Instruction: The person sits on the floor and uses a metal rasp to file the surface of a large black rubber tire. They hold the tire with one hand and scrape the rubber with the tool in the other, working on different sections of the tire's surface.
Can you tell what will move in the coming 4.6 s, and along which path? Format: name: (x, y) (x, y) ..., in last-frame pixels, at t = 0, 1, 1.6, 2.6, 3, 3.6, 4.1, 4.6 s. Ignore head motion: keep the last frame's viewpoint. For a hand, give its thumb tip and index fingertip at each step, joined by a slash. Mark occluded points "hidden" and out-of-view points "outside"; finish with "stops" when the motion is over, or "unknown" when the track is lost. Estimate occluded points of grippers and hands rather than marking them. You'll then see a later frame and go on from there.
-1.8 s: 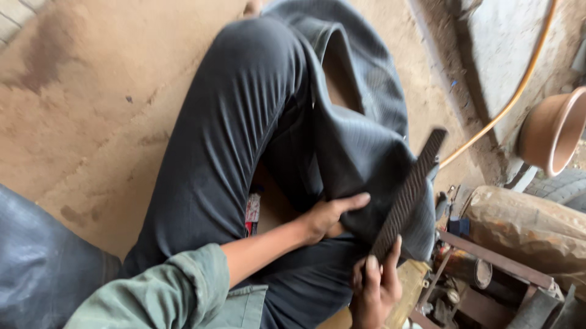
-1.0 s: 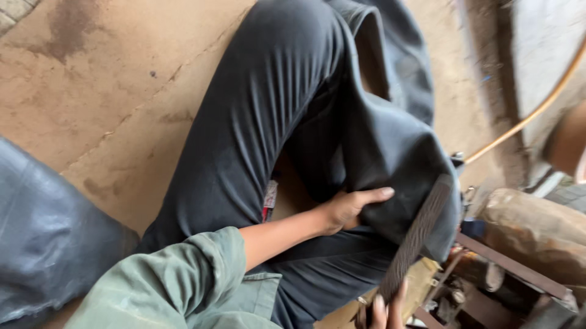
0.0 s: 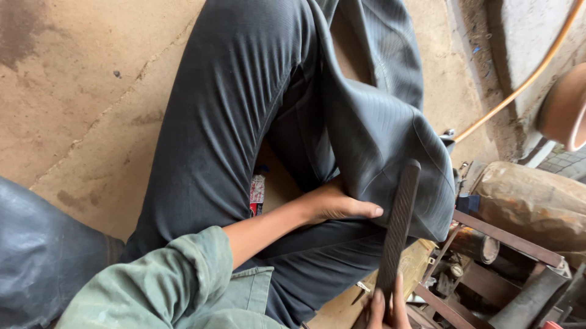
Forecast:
black rubber tire inner tube: (377, 111) (384, 117) (382, 107) (383, 108) (386, 104) (375, 101) (374, 94) (375, 99)
long metal rasp: (399, 228) (425, 163) (425, 153) (344, 256) (344, 232) (341, 238) (355, 226) (359, 218)
left hand: (373, 212)/(378, 184) (373, 211)/(376, 187) (373, 201)/(379, 179) (372, 174)/(377, 158) (371, 173)/(376, 159) (365, 180)/(371, 167) (368, 180)/(373, 158) (367, 185)/(374, 174)
right hand: (377, 294)/(397, 276) (394, 243)/(416, 223) (390, 231)/(409, 216) (331, 304)/(349, 291) (318, 294)/(337, 280) (317, 299)/(331, 284) (331, 289)/(346, 271) (333, 288)/(346, 270)

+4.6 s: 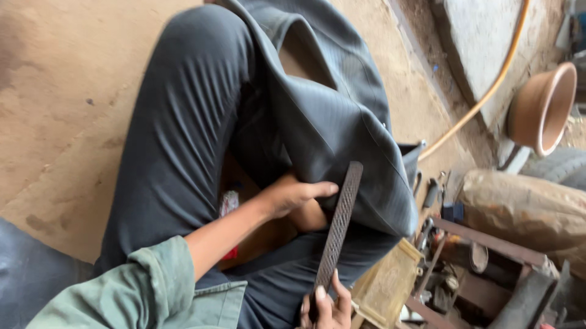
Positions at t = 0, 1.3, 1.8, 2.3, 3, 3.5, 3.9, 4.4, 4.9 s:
black rubber tire inner tube: (331, 111) (334, 115) (331, 114) (333, 116) (333, 117) (337, 109) (339, 110) (336, 135) (339, 114)
long metal rasp: (339, 227) (331, 236) (331, 225) (328, 247) (340, 224) (337, 235) (337, 237) (348, 200) (370, 174)
left hand: (334, 191)/(341, 181) (331, 187)/(334, 172) (330, 187)/(334, 175) (330, 187)/(333, 174) (330, 187)/(335, 176) (340, 171)/(341, 164) (335, 165)/(339, 159) (332, 175)/(343, 175) (339, 174)/(348, 174)
right hand: (321, 300)/(332, 281) (314, 295)/(324, 277) (314, 290)/(326, 273) (311, 301)/(322, 284) (318, 290)/(329, 274) (318, 290)/(332, 272) (319, 298)/(333, 278) (323, 276)/(336, 260) (335, 237)/(350, 223)

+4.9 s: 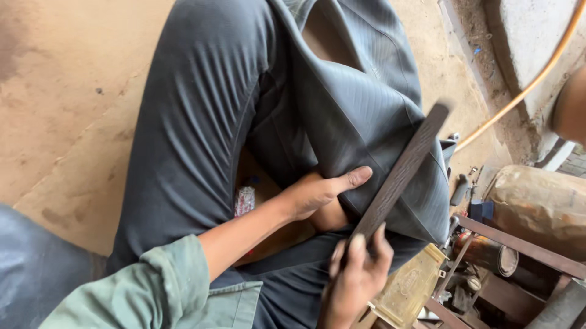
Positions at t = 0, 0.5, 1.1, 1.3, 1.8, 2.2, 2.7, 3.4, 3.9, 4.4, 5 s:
black rubber tire inner tube: (368, 102) (365, 100) (365, 100) (370, 103) (365, 100) (361, 110) (361, 108) (363, 112) (355, 115) (360, 112) (372, 105)
long metal rasp: (399, 174) (370, 207) (375, 220) (408, 162) (382, 208) (408, 192) (412, 164) (428, 164) (397, 184) (386, 226) (384, 240)
left hand: (364, 173)/(374, 172) (360, 170)/(371, 166) (364, 188)/(373, 176) (367, 195)/(375, 183) (363, 195)/(370, 180) (364, 199)/(370, 182) (366, 201)/(373, 180) (364, 202)/(370, 181) (366, 206)/(373, 186) (363, 206)/(367, 180) (371, 195)/(378, 180)
right hand: (354, 242)/(372, 227) (328, 274)/(354, 258) (335, 278)/(360, 265) (359, 236)/(384, 222) (341, 277)/(363, 261) (360, 260)/(384, 246) (368, 235)/(392, 223) (378, 236)/(402, 223) (365, 251)/(385, 239) (355, 293)/(373, 280) (352, 301)/(373, 294)

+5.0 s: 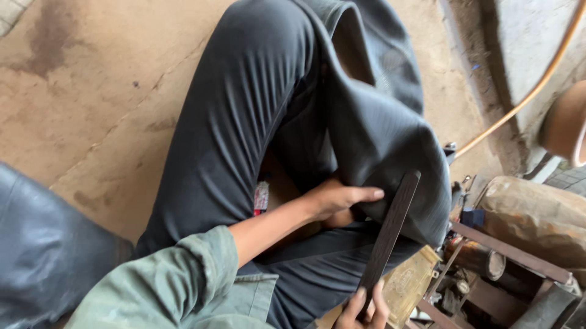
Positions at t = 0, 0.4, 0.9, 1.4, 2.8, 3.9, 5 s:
black rubber tire inner tube: (375, 111) (370, 123) (361, 119) (364, 121) (365, 112) (362, 117) (360, 126)
long metal rasp: (389, 233) (426, 164) (391, 186) (382, 231) (379, 208) (428, 151) (342, 236)
left hand: (377, 191)/(382, 179) (378, 199)/(381, 183) (372, 200)/(382, 199) (369, 194)/(378, 183) (368, 194)/(377, 191) (369, 195)/(376, 183) (365, 179)/(372, 190)
right hand: (362, 289)/(380, 281) (390, 227)/(411, 214) (366, 249)/(383, 237) (354, 288)/(375, 276) (354, 262)/(373, 254) (396, 215)/(419, 202) (313, 302)/(341, 275)

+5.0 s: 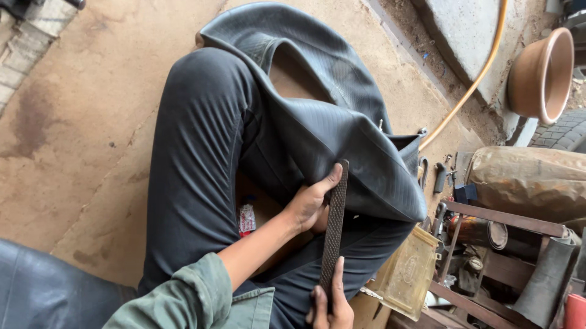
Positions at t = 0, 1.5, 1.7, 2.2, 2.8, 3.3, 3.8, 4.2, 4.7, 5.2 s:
black rubber tire inner tube: (322, 121) (322, 118) (326, 114) (318, 119) (351, 118) (366, 131) (335, 120) (328, 111) (319, 109) (315, 106)
long metal rasp: (334, 227) (390, 146) (374, 184) (396, 158) (458, 187) (437, 204) (352, 211) (348, 228) (386, 129) (374, 153)
left hand: (338, 168)/(349, 177) (341, 167)/(352, 166) (338, 164)/(350, 163) (339, 169)/(351, 171) (369, 165)/(381, 163) (343, 171)/(360, 174) (345, 167)/(353, 167) (347, 179)/(354, 182) (349, 174)/(358, 179) (349, 165)/(360, 167)
right hand: (320, 294)/(341, 263) (359, 209)/(381, 190) (351, 244)/(368, 224) (367, 221)/(386, 202) (407, 234)/(413, 223) (396, 250)/(380, 247) (339, 270)/(352, 246) (337, 288)/(348, 266) (366, 189)/(384, 167) (351, 211)/(370, 187)

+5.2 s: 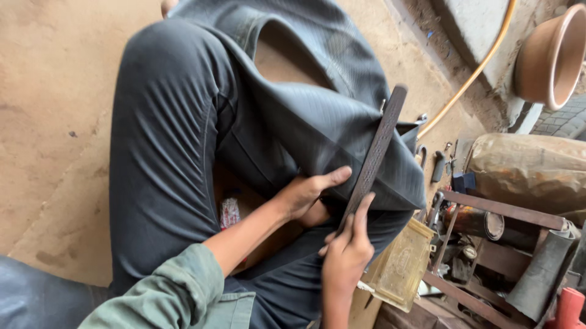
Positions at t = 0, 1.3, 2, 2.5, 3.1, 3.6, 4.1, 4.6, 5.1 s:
black rubber tire inner tube: (311, 105) (306, 107) (316, 112) (322, 105) (321, 113) (321, 104) (317, 115) (313, 108) (306, 105)
long metal rasp: (374, 157) (349, 188) (389, 148) (371, 167) (366, 166) (350, 187) (495, 78) (338, 76) (261, 12)
left hand: (347, 171)/(358, 172) (341, 170)/(350, 173) (348, 177)/(361, 180) (348, 177)/(358, 185) (344, 179)/(353, 189) (346, 162)/(356, 177) (343, 184)/(348, 169) (339, 193)/(342, 173) (326, 185)/(328, 166)
right hand: (347, 219)/(369, 193) (316, 251)/(338, 230) (343, 207)/(367, 189) (325, 223)/(351, 206) (327, 222)/(352, 205) (319, 245)/(341, 225) (426, 166)/(438, 166) (352, 133)/(347, 135) (324, 125)/(309, 119)

